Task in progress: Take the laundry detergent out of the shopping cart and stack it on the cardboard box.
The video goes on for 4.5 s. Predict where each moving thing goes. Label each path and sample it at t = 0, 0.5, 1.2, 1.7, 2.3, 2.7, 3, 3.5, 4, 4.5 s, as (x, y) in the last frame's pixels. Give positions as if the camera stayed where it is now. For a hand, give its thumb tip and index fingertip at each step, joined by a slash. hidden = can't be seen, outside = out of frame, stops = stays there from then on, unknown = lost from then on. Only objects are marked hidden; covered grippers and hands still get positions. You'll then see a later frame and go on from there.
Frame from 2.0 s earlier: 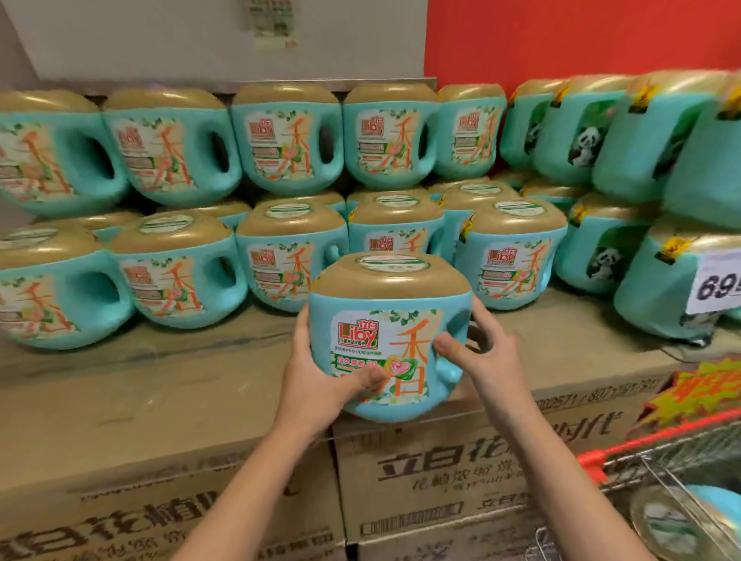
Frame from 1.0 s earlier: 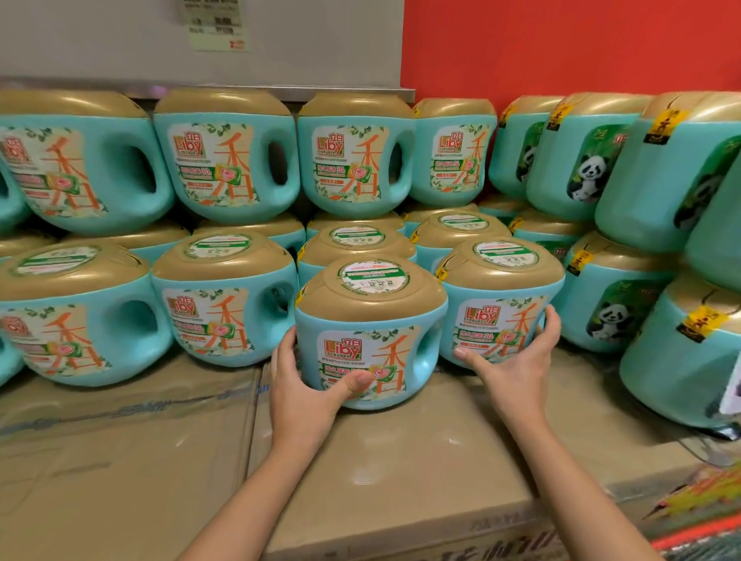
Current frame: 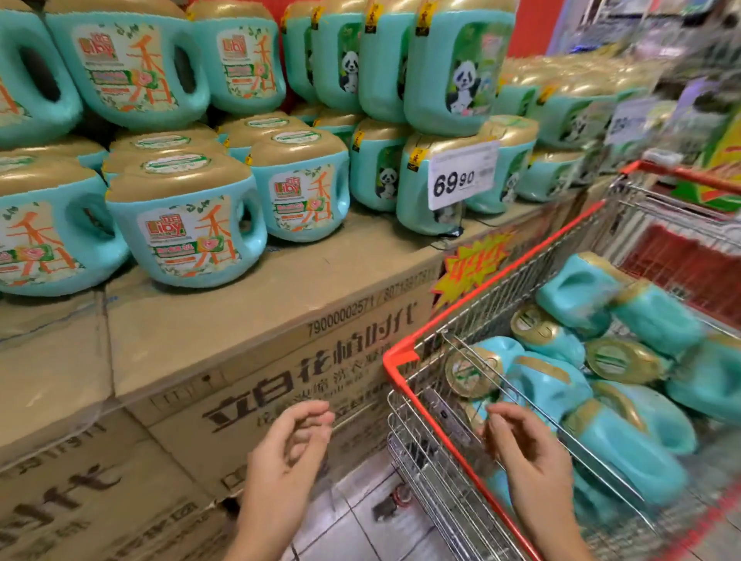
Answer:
teal detergent tub with gold lid: (579, 289) (579, 289) (579, 289) (579, 289) (587, 283) (625, 256) (652, 269) (678, 315) (678, 291) (686, 275)
left hand: (326, 430)/(331, 411) (585, 520)/(603, 508) (602, 341)/(605, 333) (574, 276)/(562, 266) (603, 268)/(575, 262) (633, 228)/(578, 238) (684, 270)/(604, 259) (689, 282)/(642, 301) outside/(653, 268) outside/(633, 269)
right hand: (489, 420)/(482, 408) outside (724, 341)/(721, 332) (620, 283)/(617, 262) (625, 290)/(592, 277) (667, 228)/(635, 224) (711, 224)/(663, 219) (717, 248)/(679, 240) (735, 304)/(681, 241) outside/(724, 240)

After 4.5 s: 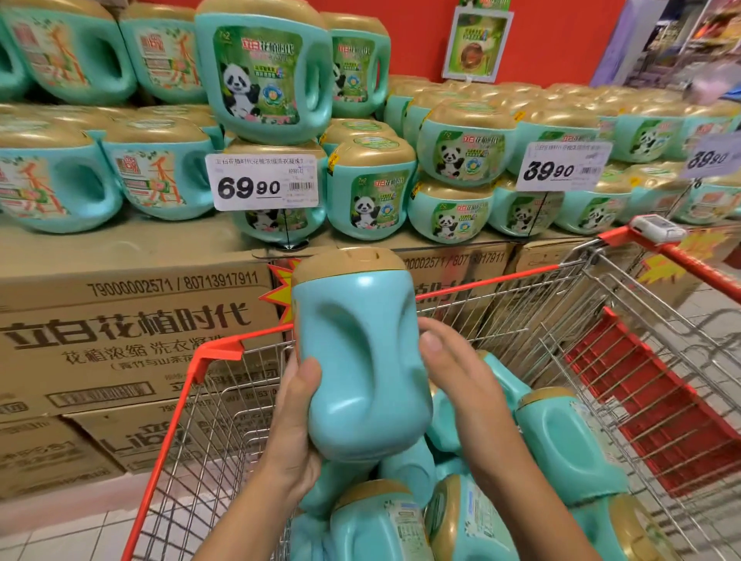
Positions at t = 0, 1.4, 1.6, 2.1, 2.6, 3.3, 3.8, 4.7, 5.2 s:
teal detergent tub with gold lid: (359, 353) outside outside outside outside outside outside outside outside
left hand: (341, 368)/(338, 328) outside outside outside outside outside outside outside outside
right hand: (408, 356)/(391, 320) outside outside outside outside outside outside/(65, 173) (14, 198)/(75, 182) outside

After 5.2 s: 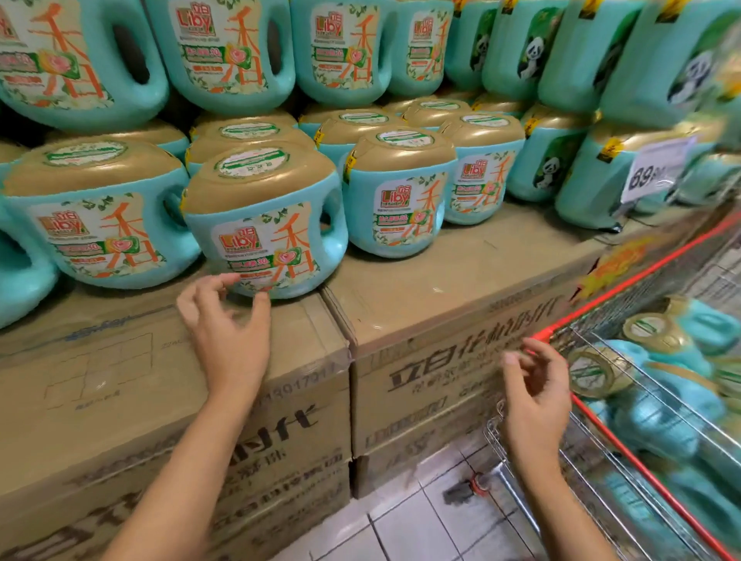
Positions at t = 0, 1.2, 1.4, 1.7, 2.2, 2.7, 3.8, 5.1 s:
teal detergent tub with gold lid: hidden (671, 403) (671, 403) (671, 403) (673, 391) (715, 373) outside outside
left hand: (265, 296)/(245, 281) outside outside (729, 390)/(722, 378) (715, 410)/(643, 373) outside/(686, 347) outside outside
right hand: (507, 363)/(516, 350) outside outside outside (696, 391)/(676, 378) (728, 356)/(707, 347) outside outside

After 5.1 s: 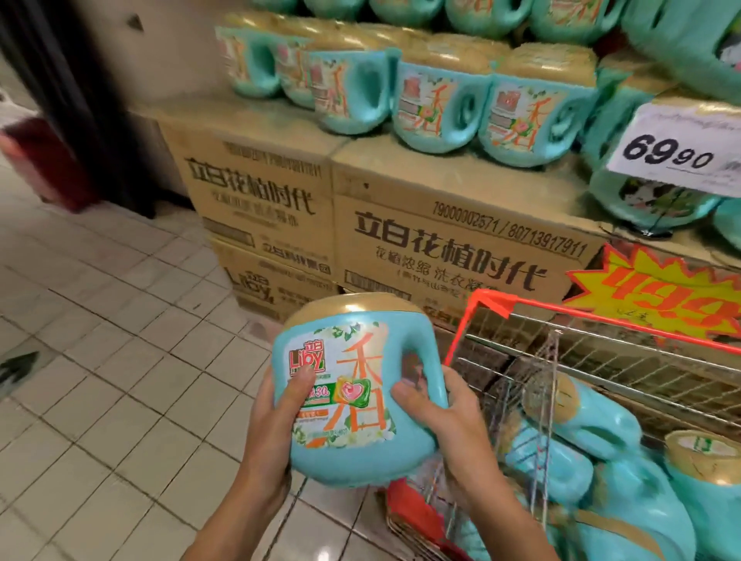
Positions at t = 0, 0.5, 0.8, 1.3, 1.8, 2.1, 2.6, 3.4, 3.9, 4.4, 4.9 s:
teal detergent tub with gold lid: (359, 390) (256, 312) (255, 237) (261, 124) (292, 127) (299, 121) (314, 115) (332, 123) (335, 124) (337, 113) (337, 113)
left hand: (316, 374)/(320, 362) (172, 267)/(187, 264) (191, 197)/(174, 167) (200, 74)/(181, 46) (230, 86)/(220, 49) (242, 86)/(229, 45) (264, 84)/(242, 62) (272, 93)/(252, 69) (270, 89)/(253, 70) (261, 124)/(258, 106) (289, 333)/(294, 331)
right hand: (392, 395)/(406, 379) (220, 296)/(269, 281) (211, 203)/(254, 197) (222, 79)/(251, 60) (254, 99)/(285, 82) (296, 74)/(321, 59) (321, 90)/(373, 80) (329, 86)/(375, 92) (328, 86)/(374, 91) (338, 162)/(333, 155) (321, 392)/(317, 381)

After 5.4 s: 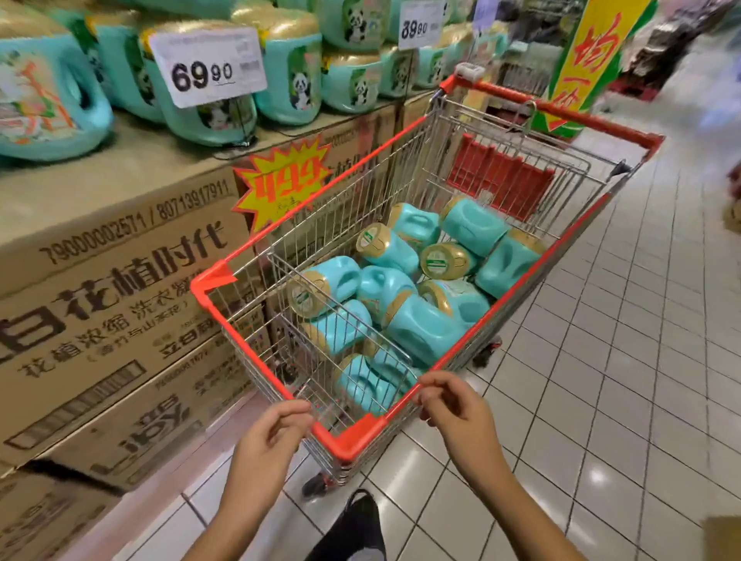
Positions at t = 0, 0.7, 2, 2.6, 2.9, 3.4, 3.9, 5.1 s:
teal detergent tub with gold lid: (423, 327) (423, 327) (405, 220) (410, 199) (402, 197) (394, 189) (372, 233) outside
left hand: (304, 421)/(314, 412) (411, 296)/(401, 293) (413, 232)/(407, 218) (459, 208)/(394, 196) (450, 173)/(383, 195) (435, 164)/(406, 177) (423, 204)/(378, 226) unknown
right hand: (424, 392)/(414, 387) (430, 291)/(432, 291) (455, 214)/(425, 198) (450, 203)/(440, 172) (465, 177)/(446, 162) (442, 173)/(416, 177) (427, 211)/(398, 185) outside

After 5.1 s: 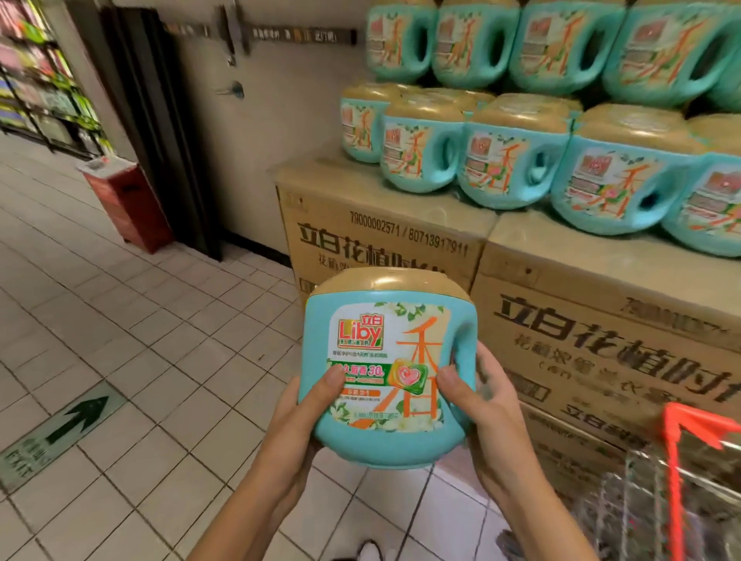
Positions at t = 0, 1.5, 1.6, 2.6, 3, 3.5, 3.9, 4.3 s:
teal detergent tub with gold lid: (389, 365) (370, 180) (369, 180) (372, 170) (381, 180) (381, 180) hidden hidden
left hand: (344, 374)/(352, 356) (314, 152)/(307, 131) (318, 152)/(297, 126) (348, 160)/(316, 128) (328, 152)/(321, 137) (356, 298)/(361, 297) (394, 435)/(400, 437) outside
right hand: (431, 371)/(438, 329) (348, 158)/(381, 140) (374, 158)/(411, 144) (396, 166)/(444, 153) (404, 170)/(434, 161) (371, 390)/(369, 380) outside outside

